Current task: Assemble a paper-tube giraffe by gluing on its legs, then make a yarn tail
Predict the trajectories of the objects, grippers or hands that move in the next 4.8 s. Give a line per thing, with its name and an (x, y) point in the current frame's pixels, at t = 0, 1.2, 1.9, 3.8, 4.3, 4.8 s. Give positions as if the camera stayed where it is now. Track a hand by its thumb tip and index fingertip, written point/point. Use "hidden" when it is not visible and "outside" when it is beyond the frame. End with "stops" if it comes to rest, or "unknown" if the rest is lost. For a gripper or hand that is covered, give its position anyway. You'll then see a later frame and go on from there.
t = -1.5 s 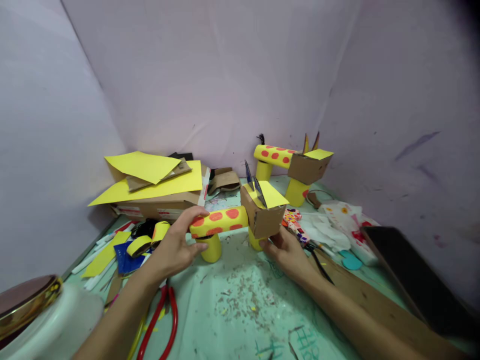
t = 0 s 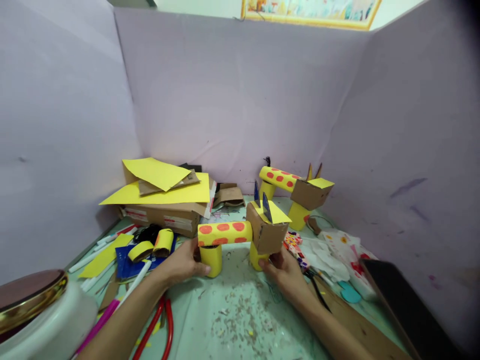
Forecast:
spotted paper-tube giraffe with blue ears: (245, 232) (245, 232) (241, 233) (280, 298) (259, 233) (247, 238)
left hand: (215, 271)/(219, 248) (188, 269)/(191, 256) (211, 271)/(217, 250) (224, 289)/(220, 254) (217, 267)/(218, 249) (215, 267)/(212, 247)
right hand: (258, 260)/(261, 245) (269, 265)/(269, 235) (265, 259)/(270, 234) unknown

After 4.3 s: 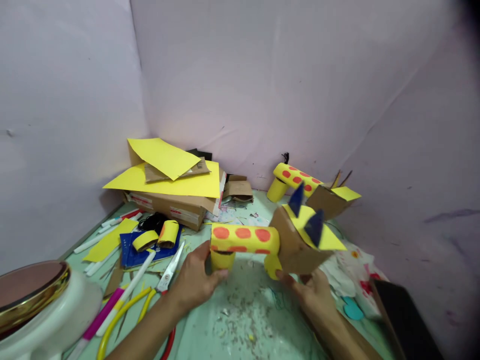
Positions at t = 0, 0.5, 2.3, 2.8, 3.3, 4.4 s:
spotted paper-tube giraffe with blue ears: (271, 240) (256, 240) (361, 223) (365, 220) (295, 227) (267, 195)
folded brown cardboard scraps: (238, 189) (238, 189) hidden (216, 144) hidden (186, 164)

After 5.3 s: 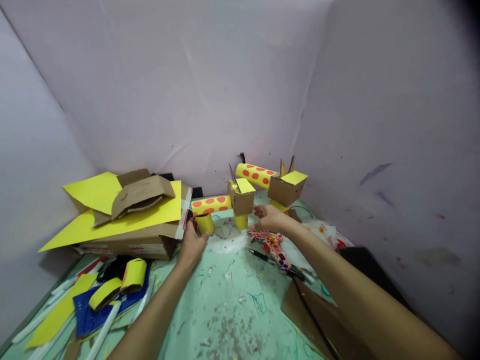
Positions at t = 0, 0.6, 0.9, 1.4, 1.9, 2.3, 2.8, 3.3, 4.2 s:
left hand: (209, 231)/(199, 215) (212, 227)/(204, 215) (211, 229)/(204, 219) (212, 226)/(205, 216) (211, 223)/(206, 217) (208, 218)/(207, 216) (209, 219)/(206, 216) (211, 222)/(206, 217) (211, 227)/(204, 217)

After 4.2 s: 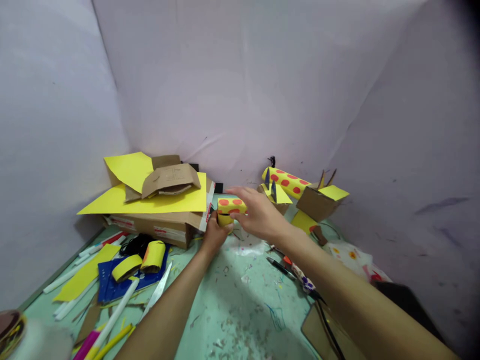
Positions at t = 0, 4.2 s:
black yarn bundle: (136, 246) (124, 215)
left hand: (234, 224)/(227, 213) (115, 217)/(116, 208)
right hand: (239, 212)/(228, 192) (292, 347)/(278, 339)

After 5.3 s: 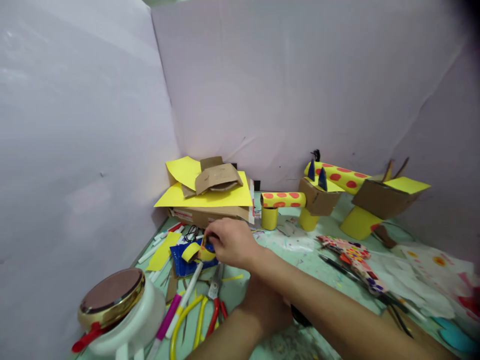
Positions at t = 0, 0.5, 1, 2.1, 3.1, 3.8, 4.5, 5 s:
black yarn bundle: (300, 315) (294, 303) (288, 292) (253, 260) stops
short yellow tube with orange spots: (208, 250) (202, 275) (279, 274) (291, 279) (294, 285) (295, 285) (294, 284) (294, 280)
narrow yellow tube ring: (191, 252) (194, 254) (280, 244) (309, 308) (330, 265) stops
right hand: (211, 241)/(206, 238) (205, 258)/(198, 261) (294, 263)/(291, 259) (315, 292)/(306, 286) (304, 288)/(300, 272) (306, 302)/(301, 274) (303, 296)/(298, 276) (301, 295)/(297, 273)

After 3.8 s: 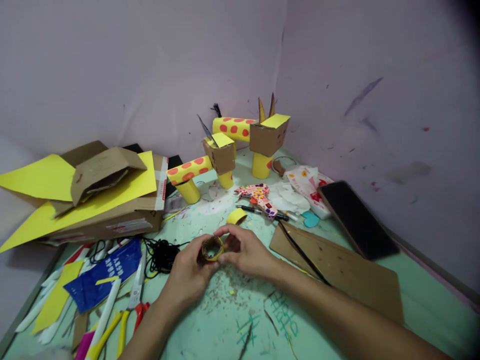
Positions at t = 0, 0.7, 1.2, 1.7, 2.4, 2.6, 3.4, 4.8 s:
short yellow tube with orange spots: (212, 249) (211, 249) (210, 246) (197, 242) (209, 249) (209, 249) (216, 257) (229, 243)
narrow yellow tube ring: (236, 216) (236, 216) (236, 216) (233, 220) (227, 246) (227, 244) (219, 250) (209, 243)
left hand: (217, 260)/(217, 241) (218, 256)/(213, 255) (218, 258)/(217, 240) (201, 245)/(197, 247) (215, 263)/(215, 244) (216, 262)/(214, 244) (221, 269)/(220, 257) (213, 250)/(214, 248)
right hand: (218, 260)/(212, 238) (214, 258)/(209, 243) (212, 258)/(207, 240) (227, 227)/(233, 210) (223, 269)/(219, 244) (230, 263)/(215, 230) (214, 271)/(207, 243) (216, 261)/(210, 228)

